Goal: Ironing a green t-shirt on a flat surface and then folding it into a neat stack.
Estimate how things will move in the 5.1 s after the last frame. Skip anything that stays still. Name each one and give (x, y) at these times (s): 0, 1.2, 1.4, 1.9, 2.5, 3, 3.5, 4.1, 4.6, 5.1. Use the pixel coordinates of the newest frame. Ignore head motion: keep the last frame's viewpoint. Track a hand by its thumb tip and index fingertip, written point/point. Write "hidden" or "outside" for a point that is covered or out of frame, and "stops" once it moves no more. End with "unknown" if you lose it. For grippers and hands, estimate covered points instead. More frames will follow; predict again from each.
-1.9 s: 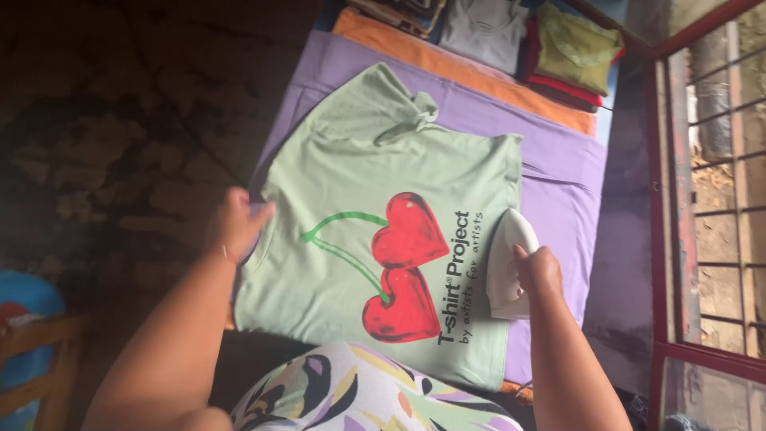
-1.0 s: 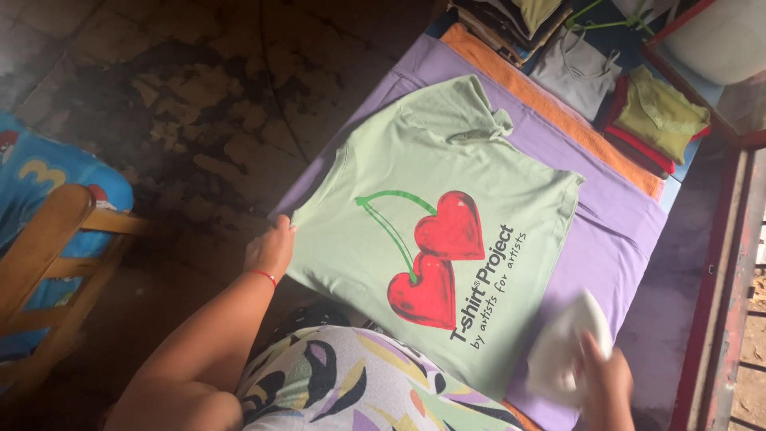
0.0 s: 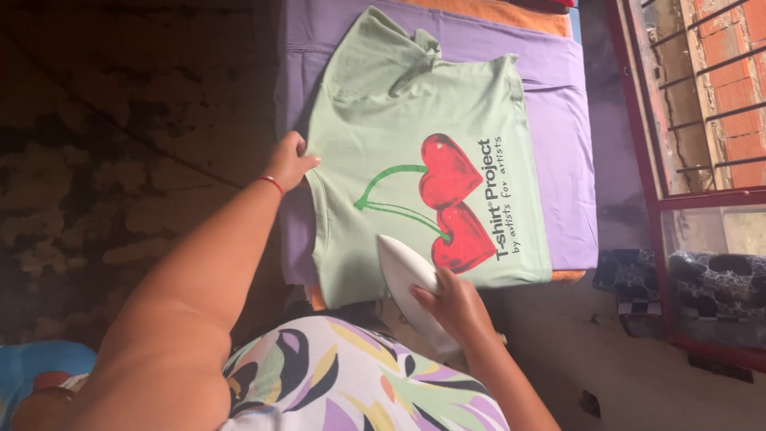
green t-shirt with cherry print: (419, 180) (419, 174) (418, 171) (403, 171) (391, 172) (423, 175) (428, 219) (439, 197) (439, 197) (393, 149)
white clothes iron: (413, 287) (355, 242) (377, 259) (628, 247) (576, 135) (581, 141) (581, 141) (581, 141) (606, 155) (571, 229)
left hand: (320, 158)/(303, 151) (334, 280)/(324, 280) (335, 281)/(323, 290) (331, 285)/(317, 295) (343, 293)/(331, 297) (369, 308)/(364, 297) (355, 372)/(362, 362) (423, 266)/(421, 261) (500, 151)/(501, 141) (537, 121)/(534, 115)
right hand: (415, 293)/(433, 286) (356, 254)/(374, 240) (383, 263)/(405, 255) (634, 228)/(651, 234) (587, 149)/(602, 124) (557, 242)/(565, 250) (572, 299)/(568, 299) (627, 184)/(642, 165) (612, 148)/(622, 155) (580, 226)/(592, 224)

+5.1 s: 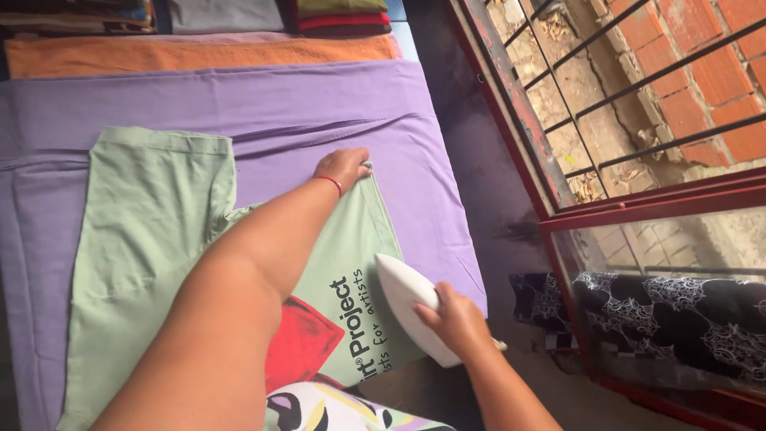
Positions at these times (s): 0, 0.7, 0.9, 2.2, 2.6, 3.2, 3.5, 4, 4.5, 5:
green t-shirt with cherry print: (197, 245) (245, 288) (245, 288) (245, 288) (245, 288) (245, 288) (249, 277) (249, 279) (215, 294) (189, 313)
white clothes iron: (416, 306) (375, 210) (373, 231) (329, 210) (323, 212) (315, 220) (311, 221) (266, 231) (320, 213) (341, 201)
left hand: (368, 173)/(365, 165) (215, 183)/(197, 172) (102, 279)/(60, 276) (182, 292)/(177, 286) (166, 290)/(171, 297) (109, 255)/(117, 259) (219, 211)/(226, 204) (201, 205)/(196, 198) (91, 271)/(58, 264) (70, 306)/(53, 301)
right hand: (415, 309)/(435, 298) (364, 203)/(392, 201) (357, 223)/(384, 221) (323, 215)/(334, 192) (312, 217)/(328, 194) (304, 222)/(323, 202) (296, 225)/(319, 206) (248, 236)/(275, 216) (305, 213)/(327, 194) (328, 205)/(345, 185)

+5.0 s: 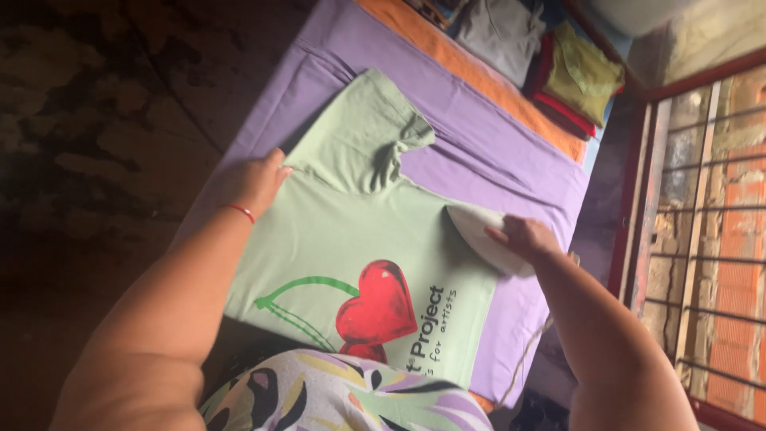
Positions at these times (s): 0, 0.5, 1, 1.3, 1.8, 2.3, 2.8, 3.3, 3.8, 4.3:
green t-shirt with cherry print: (353, 237) (319, 258) (305, 263) (305, 264) (333, 265) (340, 267) (347, 250) stops
white clothes iron: (491, 239) (358, 230) (311, 229) (299, 225) (274, 247) (281, 256) (272, 251) (298, 238) (555, 322) (549, 265)
left hand: (290, 173)/(281, 161) (274, 188)/(261, 181) (244, 188)/(240, 185) (223, 249)/(208, 228) (202, 244)/(188, 231) (189, 265)/(174, 253) (176, 256)/(170, 249) (192, 240)/(188, 233) (256, 227)/(242, 211) (254, 227)/(254, 206)
right hand: (486, 236)/(503, 231) (360, 238)/(379, 219) (295, 218)/(327, 218) (279, 214)/(313, 213) (253, 247)/(288, 232) (264, 256)/(297, 240) (262, 258)/(291, 239) (294, 243)/(324, 230) (564, 307)/(568, 325) (545, 275)/(566, 270)

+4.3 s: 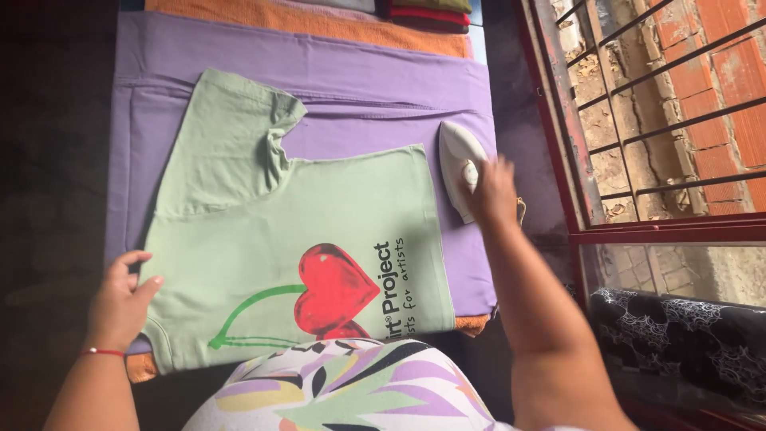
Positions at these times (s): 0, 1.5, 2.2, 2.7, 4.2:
green t-shirt with cherry print: (293, 233) (295, 277) (304, 277) (298, 288) (266, 288)
white clothes iron: (464, 170) (463, 170) (463, 170) (463, 170) (259, 194)
left hand: (157, 278)/(148, 260) (222, 236)/(229, 223) (305, 175)/(308, 160) (328, 225)/(318, 186) (200, 200)/(191, 203)
right hand: (462, 183)/(480, 168) (294, 240)/(310, 235) (321, 249)/(333, 241) (377, 221)/(390, 204) (237, 194)/(273, 181)

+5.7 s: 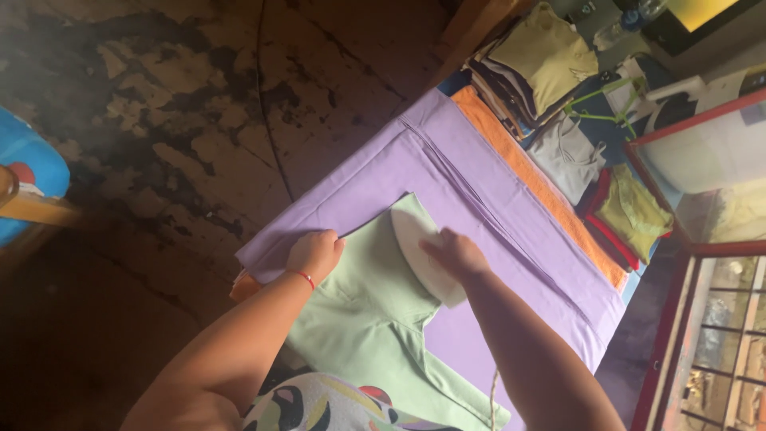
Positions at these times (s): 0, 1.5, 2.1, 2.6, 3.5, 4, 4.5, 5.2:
green t-shirt with cherry print: (377, 323) (361, 321) (371, 324) (368, 325) (373, 319) (370, 325) (376, 329) (376, 329)
white clothes iron: (425, 254) (340, 243) (378, 281) (364, 285) (344, 279) (393, 300) (432, 286) (438, 272)
left hand: (341, 242)/(329, 249) (280, 281)/(275, 263) (304, 264)/(295, 266) (295, 278)/(290, 273) (421, 367)/(421, 370) (436, 387)/(433, 384) (400, 287)/(404, 275) (378, 272)/(383, 239)
right hand: (420, 245)/(439, 243) (343, 260)/(360, 240) (368, 284)/(388, 266) (364, 299)/(375, 274) (340, 291)/(357, 272) (388, 309)/(402, 288) (432, 273)/(455, 277) (437, 256)/(456, 263)

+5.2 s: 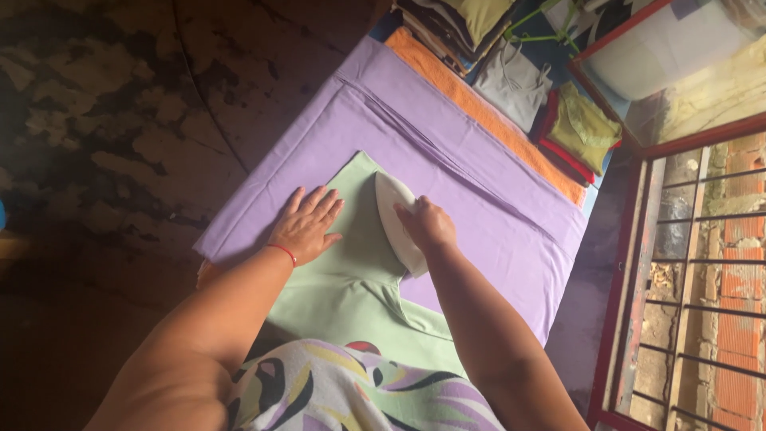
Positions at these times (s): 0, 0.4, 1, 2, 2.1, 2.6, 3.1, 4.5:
green t-shirt with cherry print: (353, 287) (353, 287) (353, 287) (353, 287) (361, 288) (357, 293) (334, 284) outside
white clothes iron: (401, 223) (400, 223) (402, 223) (584, 292) (570, 267) (539, 267) stops
right hand: (394, 206)/(416, 210) (395, 206)/(416, 209) (396, 207)/(416, 209) (585, 310)/(597, 303) (563, 285)/(576, 281) (533, 301)/(553, 296) (359, 165)/(375, 147) outside

